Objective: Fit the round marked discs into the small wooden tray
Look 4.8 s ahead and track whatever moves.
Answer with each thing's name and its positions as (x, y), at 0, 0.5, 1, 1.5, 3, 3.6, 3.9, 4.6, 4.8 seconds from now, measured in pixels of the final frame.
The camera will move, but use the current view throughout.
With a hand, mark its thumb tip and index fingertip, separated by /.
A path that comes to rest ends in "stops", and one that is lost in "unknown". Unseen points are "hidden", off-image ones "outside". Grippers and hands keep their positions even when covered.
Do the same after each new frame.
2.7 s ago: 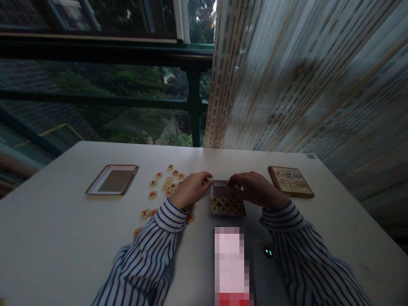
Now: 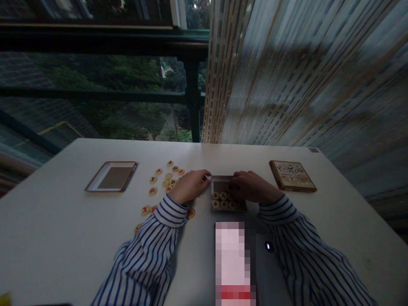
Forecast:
round wooden disc with black character: (173, 182) (173, 182) hidden hidden hidden (170, 178) (169, 178) (180, 175) (188, 174)
left hand: (209, 180)/(211, 176) (209, 180)/(211, 175) (196, 169)/(198, 165) (179, 166)/(181, 164) (158, 182)/(163, 172) (155, 181)/(160, 171) (155, 180)/(160, 171) (156, 177)/(161, 170) (161, 174)/(165, 168)
right hand: (233, 189)/(232, 189) (234, 187)/(232, 184) (233, 181)/(232, 182) (226, 181)/(225, 183) (174, 182)/(173, 179) (174, 180)/(175, 179) (173, 180)/(175, 178) (183, 177)/(184, 173) (191, 177)/(191, 171)

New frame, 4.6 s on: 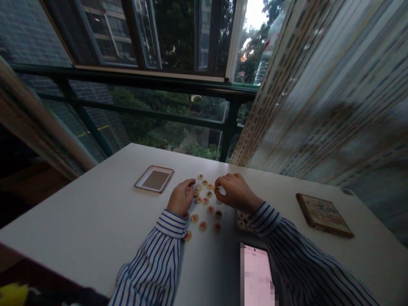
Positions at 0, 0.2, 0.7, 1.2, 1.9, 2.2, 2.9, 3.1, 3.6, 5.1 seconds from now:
round wooden disc with black character: (217, 188) (225, 189) (246, 194) (252, 193) (252, 195) (254, 194) (253, 193) (252, 193) stops
left hand: (193, 186)/(196, 181) (200, 185)/(202, 180) (243, 193)/(243, 194) (254, 191)/(253, 190) (253, 194)/(250, 189) (253, 195)/(251, 190) (252, 193)/(252, 191) stops
right hand: (217, 191)/(217, 187) (226, 192)/(226, 187) (246, 198)/(245, 193) (257, 201)/(255, 194) stops

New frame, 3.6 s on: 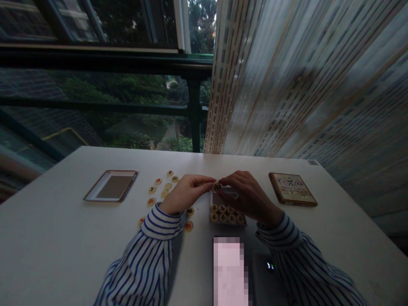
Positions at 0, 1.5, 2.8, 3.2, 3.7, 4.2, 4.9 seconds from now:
round wooden disc with black character: (217, 185) (219, 188) (222, 197) (222, 202) stops
left hand: (215, 185)/(219, 182) (216, 186)/(219, 184) (209, 188)/(212, 184) stops
right hand: (220, 194)/(219, 185) (220, 194)/(218, 187) (222, 198)/(222, 195) (222, 199)/(223, 196) stops

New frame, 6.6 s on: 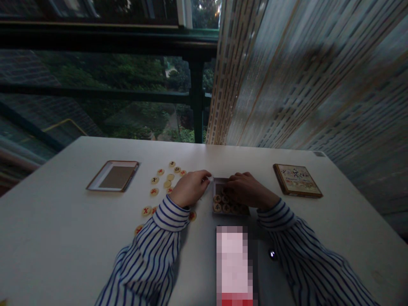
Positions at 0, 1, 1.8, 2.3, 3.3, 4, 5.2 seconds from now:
round wooden disc with black character: hidden (193, 202) (193, 202) (193, 202) (193, 200) (193, 200) (212, 178)
left hand: (209, 179)/(212, 176) (203, 175)/(206, 172) (202, 175)/(205, 171) (192, 193)/(195, 187) (195, 203)/(196, 196) (194, 204)/(196, 195) (212, 183)/(214, 171)
right hand: (228, 192)/(227, 192) (232, 183)/(229, 183) (227, 183)/(221, 179) (221, 189)/(216, 187) (216, 199)/(210, 194) (216, 199)/(210, 194) (229, 181)/(226, 182)

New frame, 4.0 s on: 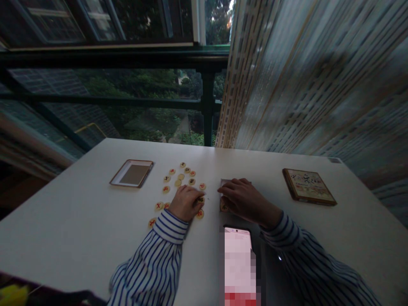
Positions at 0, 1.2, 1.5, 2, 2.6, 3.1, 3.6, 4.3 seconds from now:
round wooden disc with black character: (201, 199) (221, 178) (229, 172) (230, 174) (232, 171) (229, 173) stops
left hand: (202, 203)/(204, 195) (220, 183)/(222, 172) (228, 178)/(231, 166) (230, 179)/(235, 170) (230, 175)/(228, 170) (227, 172)/(228, 170) stops
right hand: (224, 198)/(218, 194) (236, 182)/(233, 182) (239, 177)/(237, 177) (235, 176)/(235, 178) (237, 172)/(237, 174) (234, 175)/(234, 175) (233, 177)/(231, 174) (230, 181)/(228, 173)

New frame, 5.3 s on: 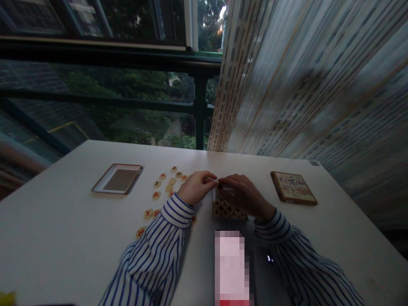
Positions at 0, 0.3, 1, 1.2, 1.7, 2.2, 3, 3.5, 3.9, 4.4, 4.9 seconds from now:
round wooden disc with black character: (220, 184) (222, 186) (218, 194) (217, 195) stops
left hand: (217, 183)/(217, 180) (213, 182)/(215, 178) (207, 182)/(207, 178) (207, 182)/(206, 178) (206, 182)/(206, 178) (205, 182)/(206, 178) (203, 181)/(204, 176) (200, 179)/(201, 174) (194, 170)/(195, 168) (180, 162)/(181, 160) (178, 165)/(179, 163)
right hand: (221, 192)/(218, 185) (224, 192)/(221, 185) (220, 195)/(219, 192) (219, 195)/(219, 192) (218, 195)/(219, 193) (219, 195)/(220, 194) (220, 195)/(219, 196) (220, 195)/(219, 195) (222, 178)/(220, 178) (209, 163)/(206, 163) (204, 169)/(202, 169)

